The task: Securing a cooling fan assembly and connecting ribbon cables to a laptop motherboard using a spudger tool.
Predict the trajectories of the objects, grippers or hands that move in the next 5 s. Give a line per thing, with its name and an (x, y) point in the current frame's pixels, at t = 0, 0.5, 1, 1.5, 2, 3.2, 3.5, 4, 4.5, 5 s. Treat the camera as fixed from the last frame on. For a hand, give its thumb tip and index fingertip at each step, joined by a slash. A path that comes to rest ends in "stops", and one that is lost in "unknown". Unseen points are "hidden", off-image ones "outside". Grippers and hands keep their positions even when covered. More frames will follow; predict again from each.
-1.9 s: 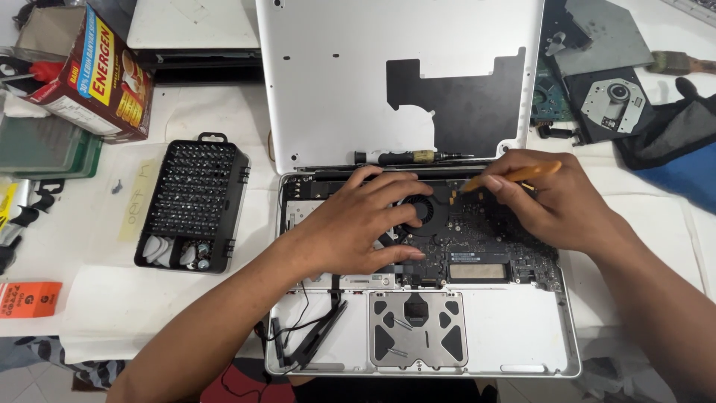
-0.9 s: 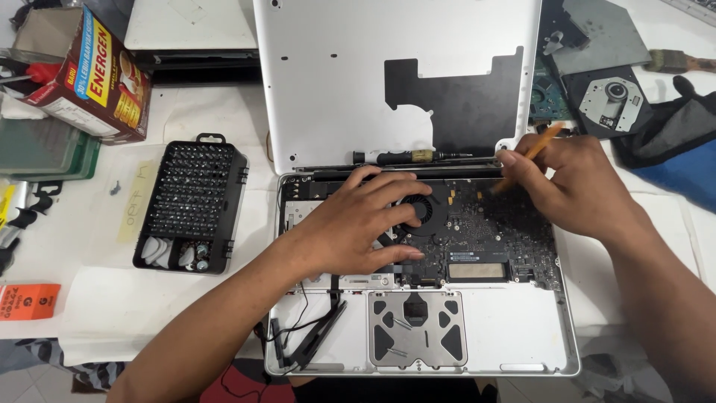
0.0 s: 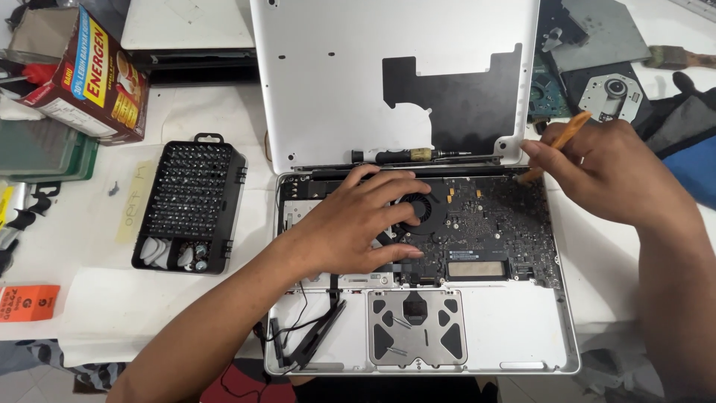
small orange-handled brush: (554, 147) (555, 152) (551, 152) (532, 173) (513, 187) (494, 218) (487, 225) (485, 226) (482, 228) (464, 242)
left hand: (417, 256)/(414, 227) (417, 257)/(415, 226) (416, 257)/(415, 227) (417, 257)/(416, 226) (418, 257)/(416, 227) (420, 258)/(412, 227) (421, 258)/(412, 227) (421, 258)/(412, 227) (420, 258)/(413, 228) (376, 225)/(425, 211)
right hand: (530, 153)/(542, 181) (531, 161)/(560, 195) (524, 166)/(524, 197) (508, 179)/(505, 202) (488, 199)/(478, 199) (468, 228)/(449, 227) (462, 237)/(444, 233) (462, 238)/(448, 236) (460, 241)/(446, 238) (444, 255)/(437, 252)

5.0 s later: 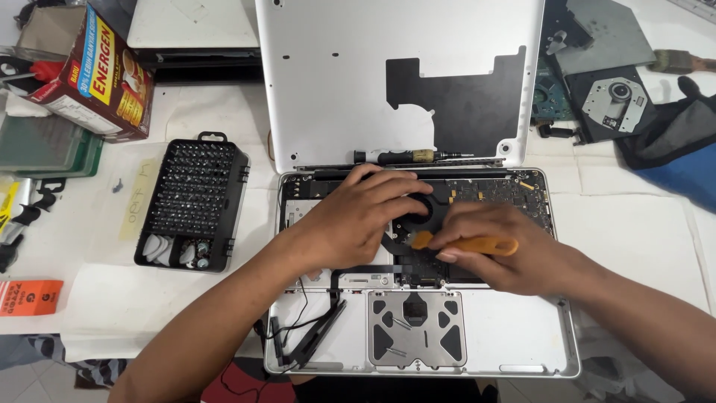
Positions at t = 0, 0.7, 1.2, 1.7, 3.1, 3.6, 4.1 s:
small orange-handled brush: (462, 243) (477, 257) (483, 249) (494, 223) (517, 192) (535, 210) (531, 181)
right hand: (442, 256)/(435, 253) (445, 268)/(448, 285) (449, 254)/(455, 269) (460, 223)/(465, 242) (493, 207)/(481, 199) (504, 220)/(529, 242) (514, 188)/(528, 215)

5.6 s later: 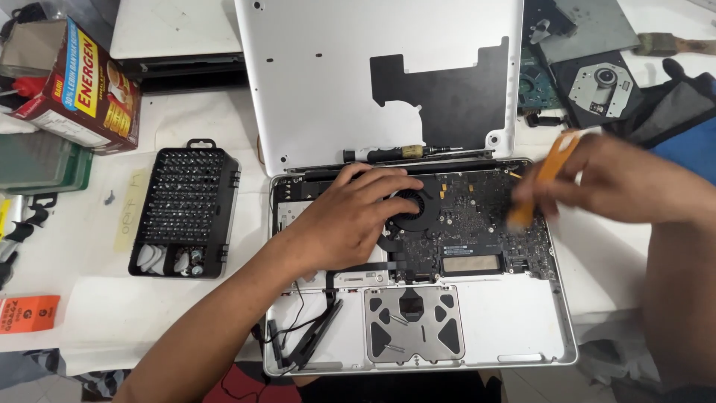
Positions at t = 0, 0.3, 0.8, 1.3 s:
small orange-handled brush: (544, 180) (559, 216) (594, 124) (583, 138)
right hand: (526, 190)/(518, 211) (540, 234)/(537, 261) (567, 134)/(576, 164) (559, 151)/(547, 167)

